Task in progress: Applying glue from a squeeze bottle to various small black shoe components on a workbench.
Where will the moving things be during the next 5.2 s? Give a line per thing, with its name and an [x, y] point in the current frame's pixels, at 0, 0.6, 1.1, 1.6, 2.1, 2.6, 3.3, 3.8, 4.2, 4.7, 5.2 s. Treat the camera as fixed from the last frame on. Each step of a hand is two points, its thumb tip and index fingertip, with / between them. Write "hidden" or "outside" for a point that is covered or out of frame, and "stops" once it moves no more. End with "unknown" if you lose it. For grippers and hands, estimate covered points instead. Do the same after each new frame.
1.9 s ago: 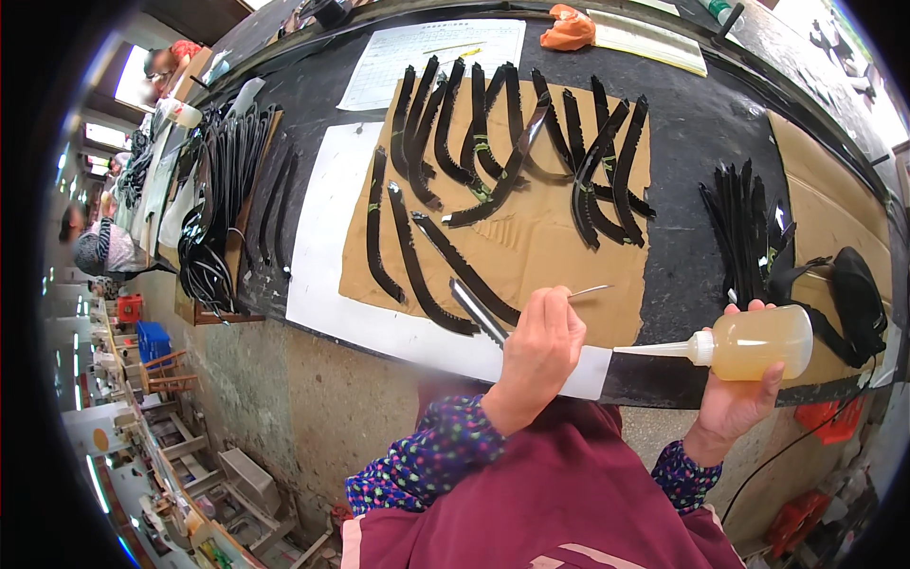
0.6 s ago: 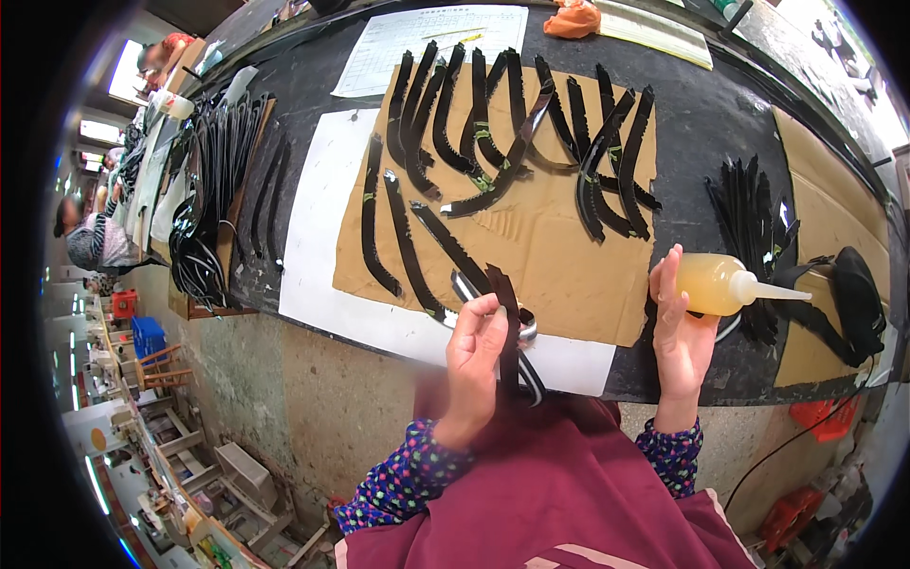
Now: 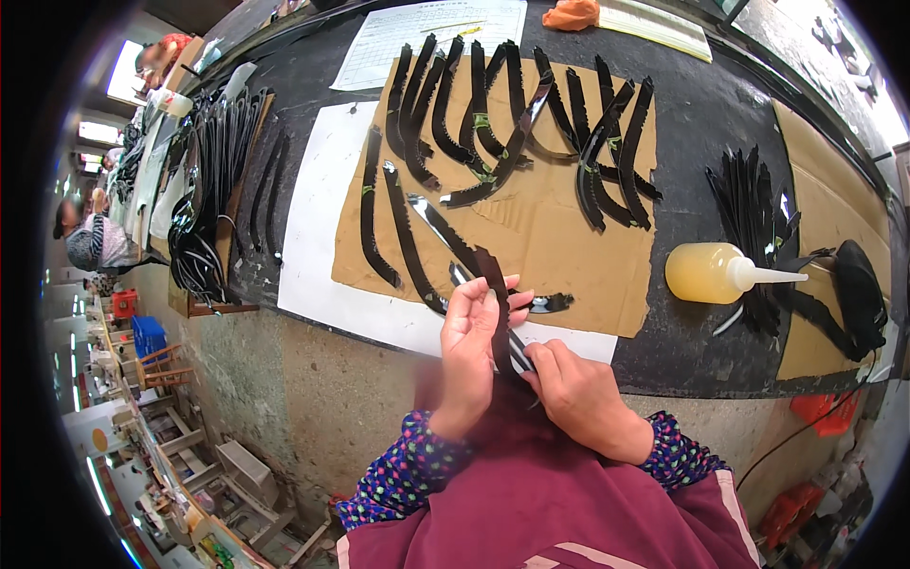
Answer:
glue squeeze bottle: [710, 273] [710, 273] [710, 273] [710, 273] [710, 273] [710, 273] [708, 275] [787, 322] [822, 354] [809, 351] [801, 352]
curved black shoe strip: [499, 324] [511, 330] [483, 340] [470, 341] [497, 332] [519, 338] [562, 319] [562, 305] [603, 332] [612, 334] [611, 333]
curved black shoe strip: [519, 351] [523, 361] [525, 327] [588, 275] [580, 261] [597, 264] [605, 262] stops
left hand: [486, 295]/[499, 278] [498, 312]/[504, 296] [423, 314]/[426, 302] [422, 317]/[425, 311] [476, 315]/[487, 307] [496, 314]/[509, 308] [549, 310]/[557, 311] [568, 307]/[583, 314] [588, 329]/[604, 349] [599, 335]/[611, 345] [598, 334]/[609, 344]
right hand: [531, 377]/[538, 355] [542, 375]/[550, 361] [562, 362]/[573, 344] [612, 304]/[610, 299] [619, 301]/[624, 290] [616, 303]/[624, 286] [747, 297]/[680, 272] [791, 378]/[776, 263] [814, 427]/[834, 291] [803, 412]/[823, 291] [787, 403]/[824, 294]

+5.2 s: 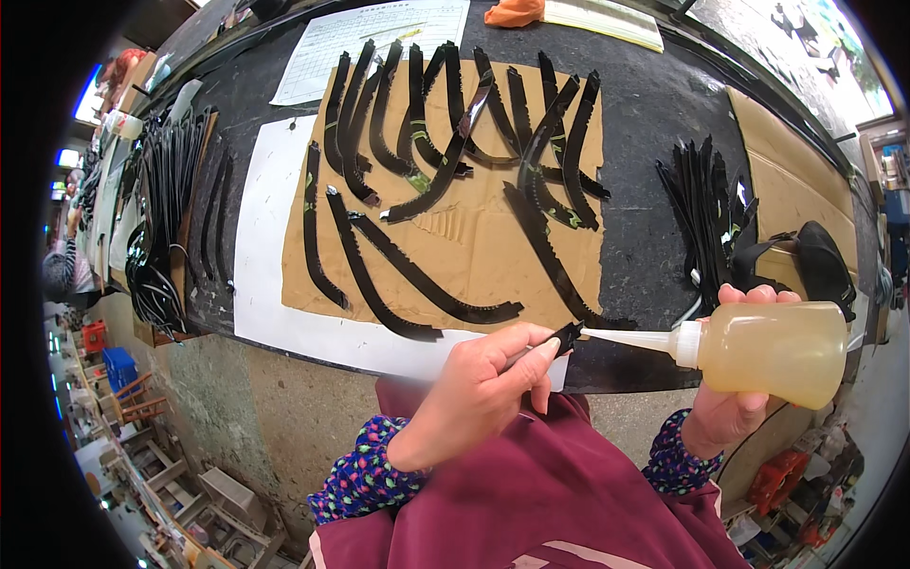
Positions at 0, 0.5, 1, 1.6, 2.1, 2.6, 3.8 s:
glue squeeze bottle: [764, 350] [757, 352] [754, 353] [765, 348] [749, 331] [745, 327] [739, 332]
right hand: [752, 402]/[787, 285] [748, 400]/[776, 287] [744, 401]/[773, 287] [762, 389]/[786, 293] [759, 363]/[770, 288] [754, 356]/[768, 284] [749, 361]/[758, 287]

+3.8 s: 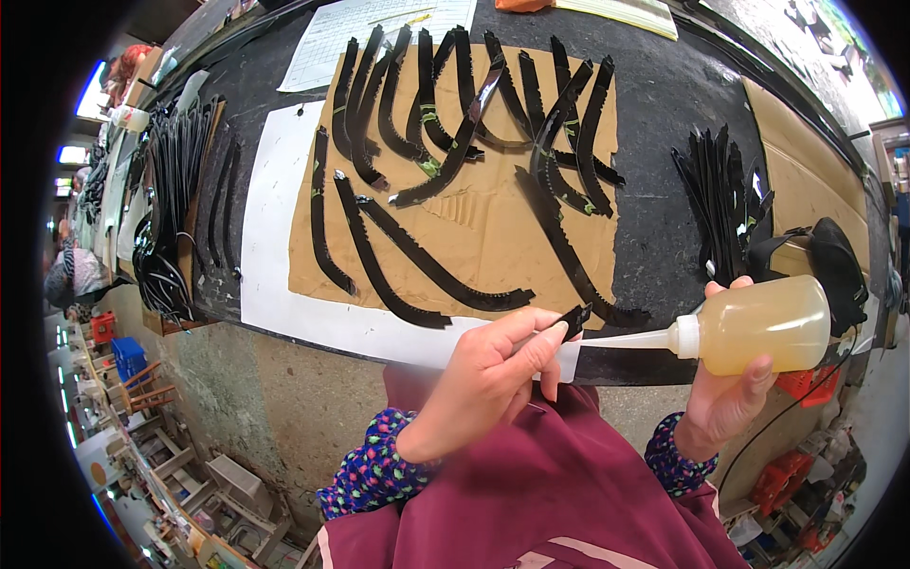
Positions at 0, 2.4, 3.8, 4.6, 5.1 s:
curved black shoe strip: [572, 324] [575, 330] [568, 338] [513, 288] [535, 324]
left hand: [555, 331]/[570, 337] [559, 334]/[574, 345] [551, 345]/[568, 349] [505, 226]/[505, 213] [559, 239]/[557, 201]
right hand: [765, 358]/[775, 281] [763, 361]/[776, 286] [767, 355]/[777, 287] [770, 345]/[762, 297] [757, 361]/[759, 308]

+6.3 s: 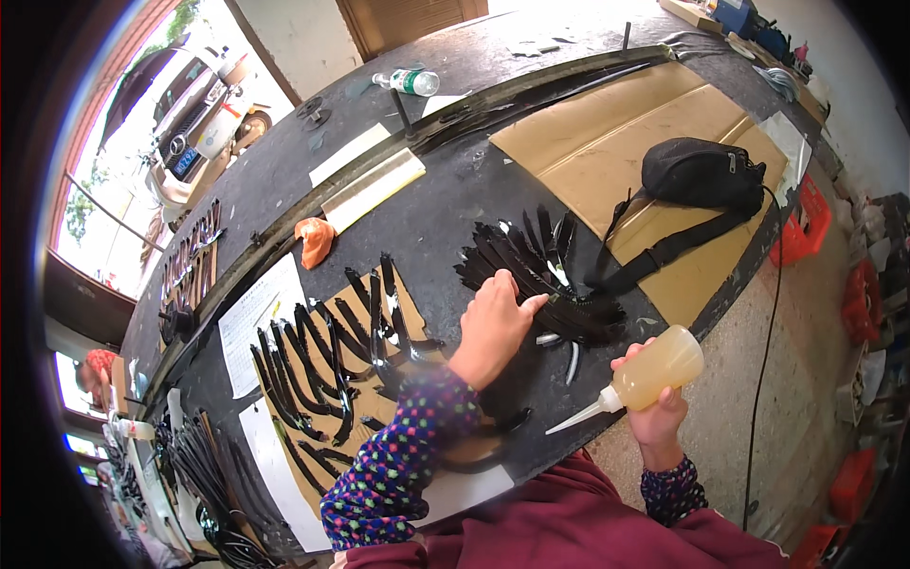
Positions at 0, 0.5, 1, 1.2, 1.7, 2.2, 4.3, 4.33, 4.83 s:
glue squeeze bottle: [653, 371] [649, 371] [664, 352] [654, 340] [651, 341] [666, 354] [631, 373] [632, 372] [615, 379]
curved black shoe strip: hidden hidden hidden hidden hidden [441, 313] [471, 457] stops
left hand: [538, 296]/[509, 288] [514, 250]/[486, 227] [532, 229]/[527, 216] [531, 233]/[516, 216] [533, 239]/[528, 233] [416, 285]/[436, 278] [469, 466]/[489, 449] stops
right hand: [669, 392]/[650, 336] [665, 391]/[645, 337] [682, 367]/[661, 324] [672, 350]/[648, 312] [669, 356]/[637, 314] [697, 375]/[653, 314] [626, 433]/[637, 283] [629, 433]/[638, 282] [604, 438]/[620, 289]

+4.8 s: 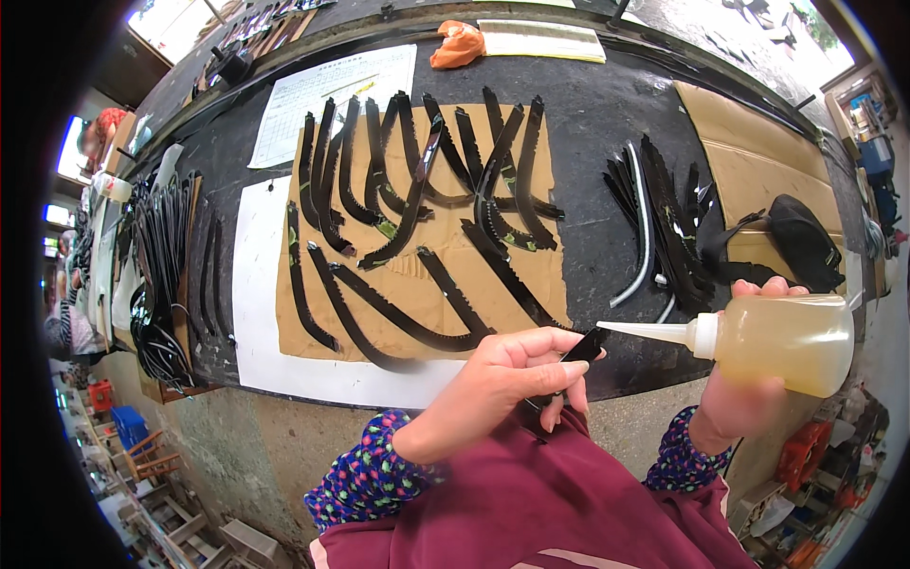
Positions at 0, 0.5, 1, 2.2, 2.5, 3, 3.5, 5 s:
glue squeeze bottle: [776, 341] [773, 337] [771, 344] [766, 341] [766, 339] [764, 343] [770, 341] [719, 307]
curved black shoe strip: [580, 353] [580, 352] [575, 350] [576, 355] [579, 358] [574, 352] [540, 317] hidden
curved black shoe strip: [646, 229] [646, 229] [646, 229] [646, 229] [646, 229] [646, 229] [646, 229] [577, 250]
left hand: [580, 364]/[594, 354] [582, 363]/[596, 353] [578, 358]/[594, 349] [576, 367]/[592, 357] [580, 371]/[595, 361] [575, 362]/[588, 354] [502, 278]/[506, 271] [595, 239]/[613, 244]
right hand: [774, 385]/[794, 276] [770, 381]/[788, 273] [770, 391]/[792, 284] [766, 385]/[779, 281] [763, 382]/[784, 279] [764, 389]/[785, 286] [779, 368]/[784, 301] [742, 315]/[720, 278]

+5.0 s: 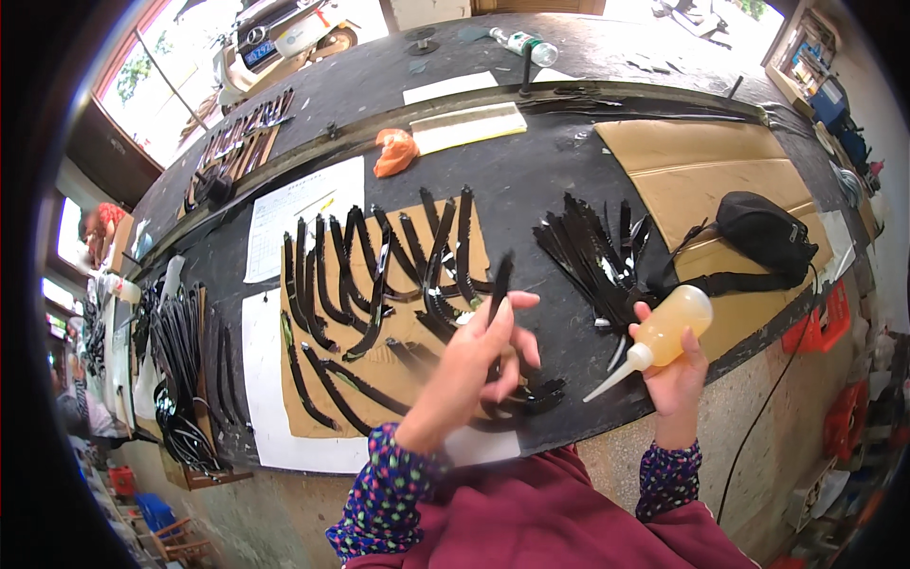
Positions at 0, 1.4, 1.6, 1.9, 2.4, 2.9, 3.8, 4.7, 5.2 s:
glue squeeze bottle: [670, 329] [689, 373] [688, 369] [691, 371] [696, 364] [690, 364] stops
curved black shoe strip: [495, 320] hidden [510, 419] [512, 419] stops
right hand: [692, 329]/[667, 300] [686, 418]/[697, 310] [686, 411]/[699, 308] [689, 413]/[697, 312] [699, 401]/[706, 307] [688, 398]/[703, 305] [686, 407]/[694, 314] [689, 406]/[695, 314] [689, 397]/[696, 309]

